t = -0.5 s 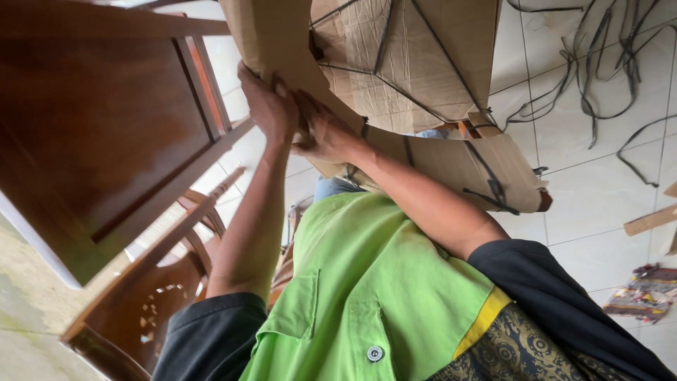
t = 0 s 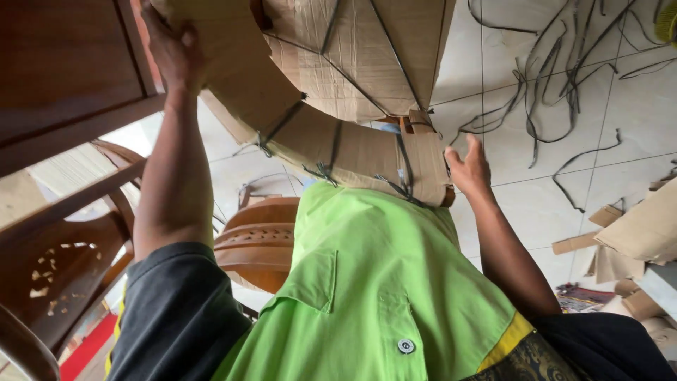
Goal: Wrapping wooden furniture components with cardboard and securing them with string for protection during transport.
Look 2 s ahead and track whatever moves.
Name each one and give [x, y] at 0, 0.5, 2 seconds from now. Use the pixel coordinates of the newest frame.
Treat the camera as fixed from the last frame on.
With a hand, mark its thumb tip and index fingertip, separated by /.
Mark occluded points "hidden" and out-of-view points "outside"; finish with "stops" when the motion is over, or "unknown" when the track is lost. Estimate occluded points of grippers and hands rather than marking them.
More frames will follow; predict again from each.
cardboard-wrapped wooden chair: [328, 85] [320, 80] [348, 86]
left hand: [182, 32]/outside [181, 30]/[163, 3] [301, 128]/[257, 142]
right hand: [450, 148]/[469, 136] [442, 158]/[437, 159] [565, 130]/[570, 118]

